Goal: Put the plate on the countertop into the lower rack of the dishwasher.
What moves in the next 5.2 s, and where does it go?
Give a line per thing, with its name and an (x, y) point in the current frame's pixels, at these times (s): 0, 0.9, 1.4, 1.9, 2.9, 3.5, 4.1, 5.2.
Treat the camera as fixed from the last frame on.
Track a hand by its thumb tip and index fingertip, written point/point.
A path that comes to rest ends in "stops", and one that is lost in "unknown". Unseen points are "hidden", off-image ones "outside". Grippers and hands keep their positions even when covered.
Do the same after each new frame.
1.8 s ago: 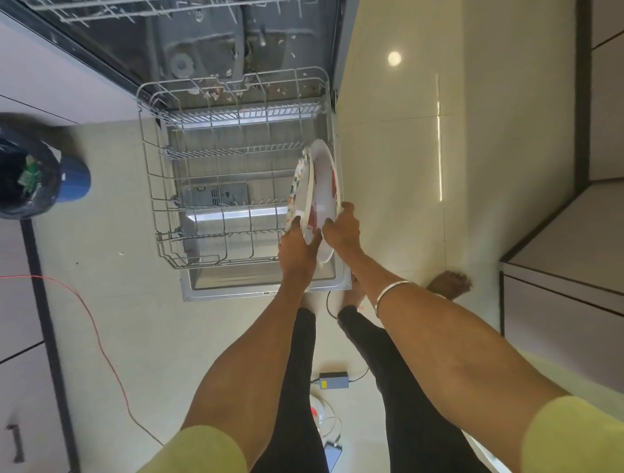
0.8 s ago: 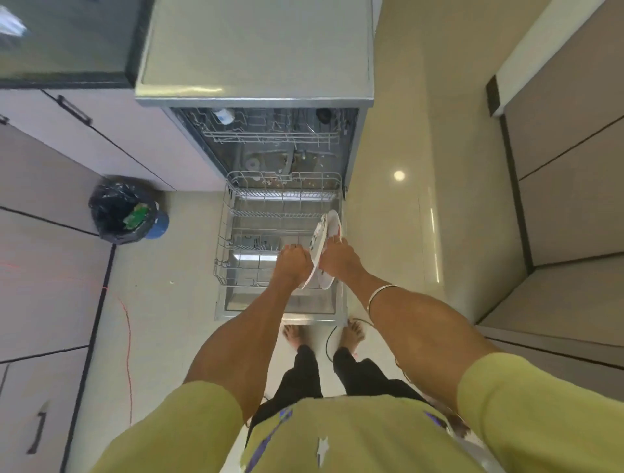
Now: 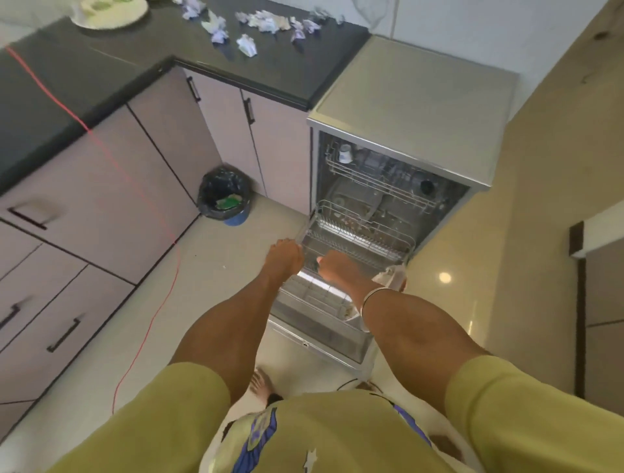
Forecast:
white plate with green leaves: (109, 12) (109, 12) (109, 12) (109, 12) (109, 12) (109, 12) (108, 9) outside
left hand: (296, 247)/(292, 248) (134, 180)/(137, 184) (122, 112)/(123, 116) (125, 59)/(125, 60) (123, 11)/(124, 14) (136, 2)/(127, 3) (143, 9)/(131, 9) outside
right hand: (324, 260)/(328, 261) (171, 187)/(182, 181) (157, 122)/(168, 117) (147, 57)/(156, 56) outside/(164, 5) outside outside outside

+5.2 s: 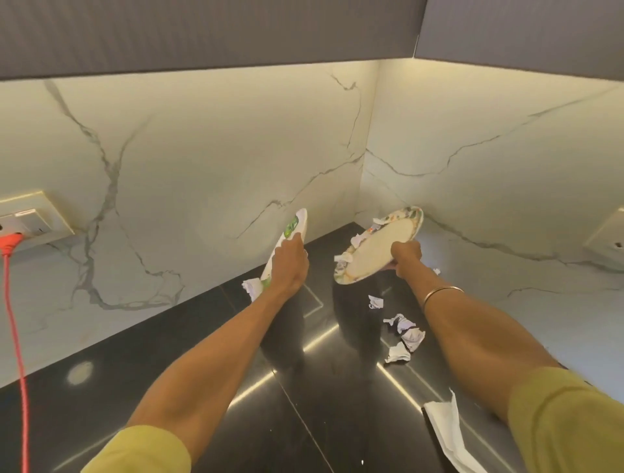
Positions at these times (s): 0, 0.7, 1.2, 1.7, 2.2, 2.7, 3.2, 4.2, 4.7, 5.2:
white plate with green leaves: (285, 246) (324, 270) (372, 340) outside hidden hidden hidden hidden hidden hidden
cream plate with colourful floral rim: (378, 246) (423, 275) (511, 383) outside hidden hidden hidden hidden hidden hidden
left hand: (300, 250)/(295, 242) (333, 255)/(329, 249) (391, 325)/(390, 309) outside unknown
right hand: (393, 251)/(400, 243) (447, 272)/(456, 257) (561, 402)/(575, 372) outside unknown

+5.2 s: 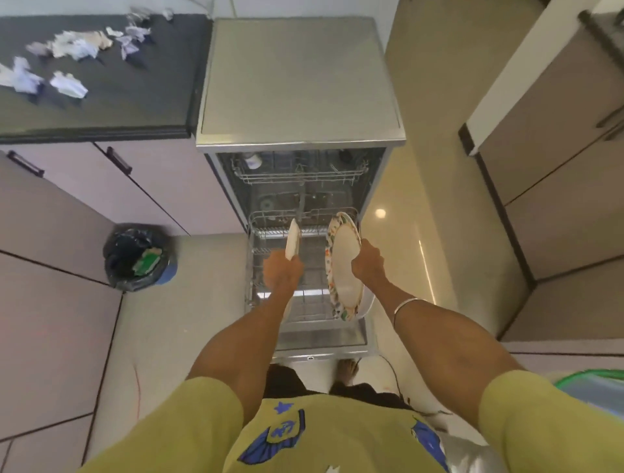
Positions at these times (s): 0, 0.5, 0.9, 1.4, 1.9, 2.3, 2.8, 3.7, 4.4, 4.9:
white plate with green leaves: (291, 263) (310, 265) (311, 263) (314, 269) (313, 271) (313, 273) (306, 204) stops
cream plate with colourful floral rim: (344, 266) (350, 271) (340, 279) (333, 280) (334, 275) (335, 273) (320, 190) stops
lower wire dishwasher rack: (304, 268) (304, 268) (304, 268) (304, 268) (304, 268) (304, 268) (304, 268) (301, 258) (298, 237) (299, 223)
left hand: (297, 256)/(287, 257) (323, 258)/(315, 268) (323, 266)/(320, 273) (324, 277)/(321, 286) (325, 293)/(312, 287) (322, 311)/(308, 296) (300, 317)/(300, 310) (298, 290)/(297, 281) (300, 249)/(297, 241) (298, 227)/(294, 219)
right hand: (358, 260)/(360, 249) (366, 268)/(374, 241) (349, 273)/(354, 261) (338, 275)/(344, 270) (337, 274)/(350, 260) (336, 287)/(345, 269) (318, 315)/(316, 305) (312, 292)/(316, 281) (308, 250)/(314, 239) (304, 230)/(313, 218)

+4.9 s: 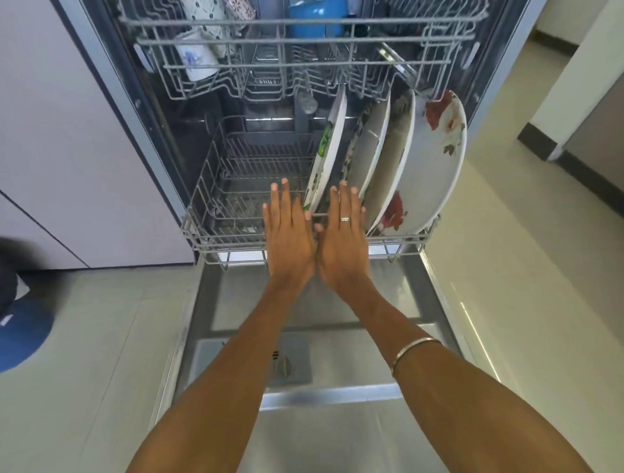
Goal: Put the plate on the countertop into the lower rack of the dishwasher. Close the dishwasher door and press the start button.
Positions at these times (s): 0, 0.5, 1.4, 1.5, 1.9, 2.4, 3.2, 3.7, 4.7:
lower wire dishwasher rack: (307, 195) (307, 176) (308, 170) (307, 170) (303, 179) stops
left hand: (304, 212)/(294, 198) (307, 179)/(297, 171) (305, 168)/(297, 164) (305, 169)/(294, 161) (309, 195)/(292, 167) (305, 252)/(300, 228) (296, 453)/(281, 415) outside outside
right hand: (320, 218)/(340, 190) (316, 186)/(334, 159) (313, 180)/(330, 149) (311, 185)/(330, 150) (319, 198)/(328, 162) (330, 255)/(340, 224) (358, 442)/(369, 400) outside outside

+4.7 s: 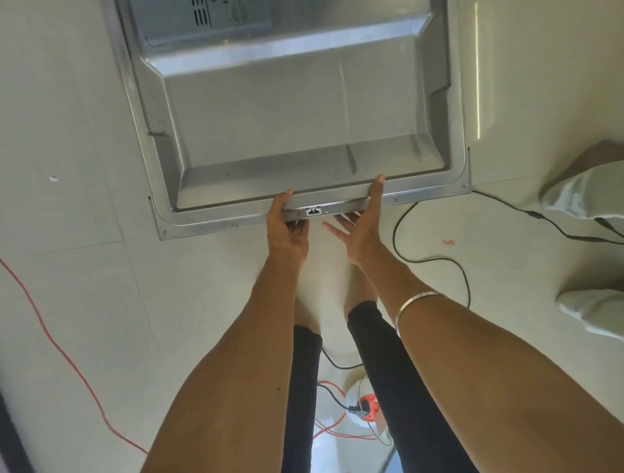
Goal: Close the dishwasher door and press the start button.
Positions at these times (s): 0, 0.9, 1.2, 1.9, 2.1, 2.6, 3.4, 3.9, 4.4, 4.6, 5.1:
steel dishwasher door: (293, 59) outside outside outside outside outside hidden hidden hidden hidden hidden
left hand: (298, 193)/(296, 197) (170, 144)/(246, 164) unknown
right hand: (373, 181)/(358, 193) (499, 66)/(434, 136) unknown

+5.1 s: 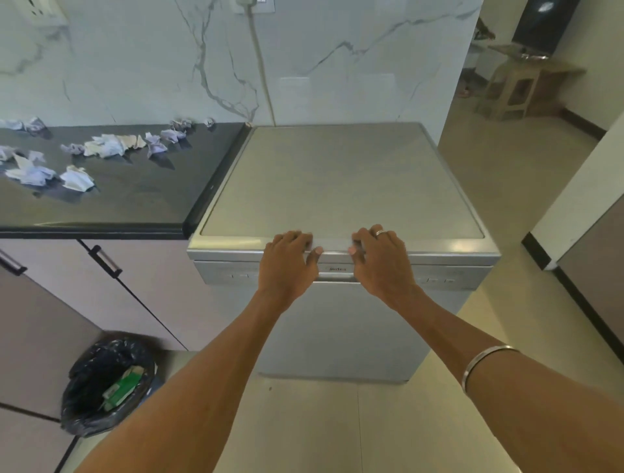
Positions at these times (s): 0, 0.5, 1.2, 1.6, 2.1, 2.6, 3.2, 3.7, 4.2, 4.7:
left hand: (318, 250)/(310, 244) (306, 233)/(300, 243) (271, 195)/(272, 189) (261, 147)/(254, 142) (255, 102)/(247, 94) (252, 28)/(248, 1) (271, 31)/outside (250, 26)/(252, 32) (249, 35)/(247, 32) (240, 92)/(237, 86)
right hand: (355, 248)/(357, 243) (364, 247)/(357, 242) (341, 192)/(353, 185) (321, 156)/(338, 155) (298, 97)/(310, 98) (289, 49)/(300, 39) (293, 47)/(303, 38) (292, 38)/(302, 30) (292, 51)/(303, 44) (280, 83)/(292, 76)

